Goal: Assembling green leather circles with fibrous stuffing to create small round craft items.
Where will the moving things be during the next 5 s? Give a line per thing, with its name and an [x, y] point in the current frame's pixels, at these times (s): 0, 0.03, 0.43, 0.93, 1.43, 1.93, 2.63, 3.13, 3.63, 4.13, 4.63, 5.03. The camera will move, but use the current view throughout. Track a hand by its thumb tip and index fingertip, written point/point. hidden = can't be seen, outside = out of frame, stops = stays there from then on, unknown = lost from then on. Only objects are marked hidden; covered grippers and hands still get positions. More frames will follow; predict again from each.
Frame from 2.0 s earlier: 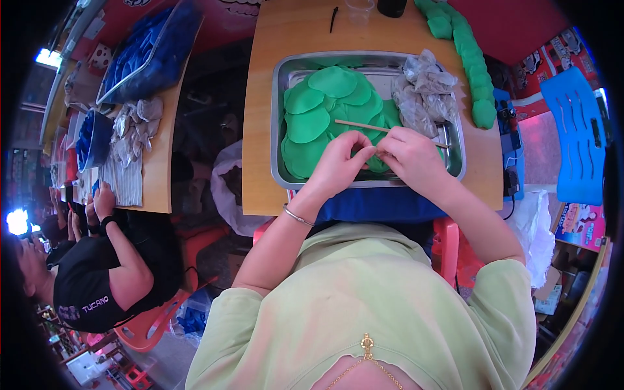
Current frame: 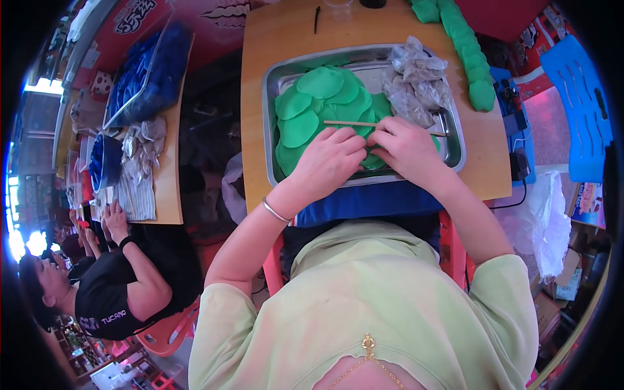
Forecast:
green stuffed leather pouch: [371, 159] [372, 159] [374, 157] [371, 156] [380, 158] [388, 152] [405, 123] [357, 122] [367, 123] [358, 113] [322, 111] [322, 112]
left hand: [362, 167]/[359, 156] [362, 169]/[359, 158] [362, 168]/[366, 152] [366, 161]/[358, 151] [371, 155]/[365, 150] [387, 155]/[377, 136] [397, 128]/[388, 107] [485, 233]/[488, 219] [486, 224]/[493, 216] [351, 111]/[329, 85] [322, 107]/[322, 92] [324, 107]/[314, 99]
right hand: [384, 146]/[380, 139] [384, 145]/[380, 139] [386, 143]/[383, 138] [397, 150]/[388, 146] [397, 165]/[400, 150] [398, 161]/[408, 149] [410, 126]/[418, 127] [360, 124]/[374, 117] [371, 126]/[386, 117] [363, 95]/[369, 88] [354, 121]/[360, 105] [363, 109]/[364, 95]

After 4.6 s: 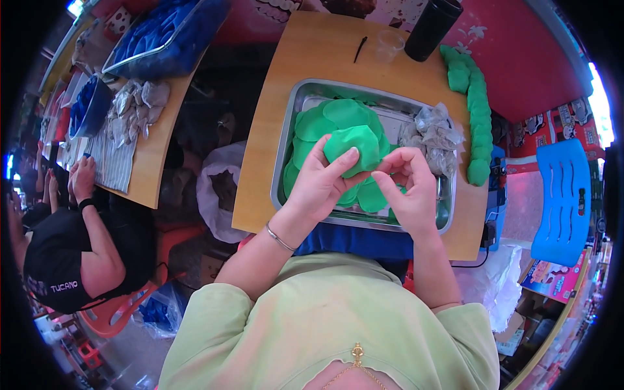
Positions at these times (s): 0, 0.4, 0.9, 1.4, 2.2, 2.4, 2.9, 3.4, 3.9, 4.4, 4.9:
green stuffed leather pouch: [352, 150] [352, 151] [347, 146] [435, 174] [377, 159] [377, 176] [395, 183] [367, 164] [368, 164] [382, 175] [387, 180]
left hand: [356, 147]/[356, 131] [357, 148]/[347, 135] [361, 149]/[346, 136] [327, 130]/[365, 128] [374, 171]/[365, 147] [377, 182]/[371, 146] [341, 133]/[392, 148] [355, 147]/[367, 141] [358, 149]/[369, 141] [373, 157]/[380, 152] [368, 162]/[377, 159]
right hand: [379, 170]/[389, 158] [388, 161]/[394, 149] [385, 155]/[390, 138] [409, 159]/[410, 135] [393, 162]/[407, 123] [373, 182]/[379, 144] [386, 163]/[391, 137] [397, 168]/[402, 163] [387, 175]/[394, 165] [398, 170]/[407, 170] [396, 189]/[418, 186]

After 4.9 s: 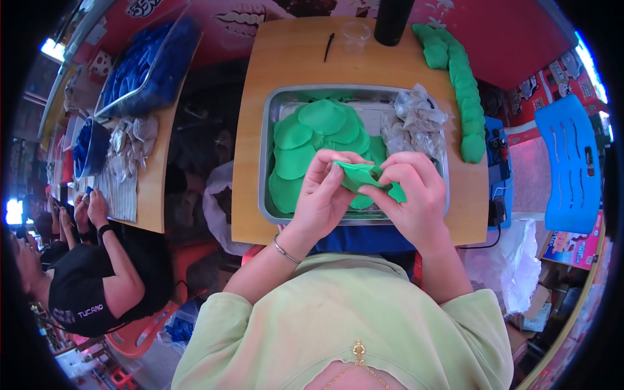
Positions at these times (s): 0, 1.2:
left hand: [337, 162]/[346, 157] [350, 166]/[353, 159]
right hand: [371, 184]/[391, 178] [369, 183]/[379, 173]

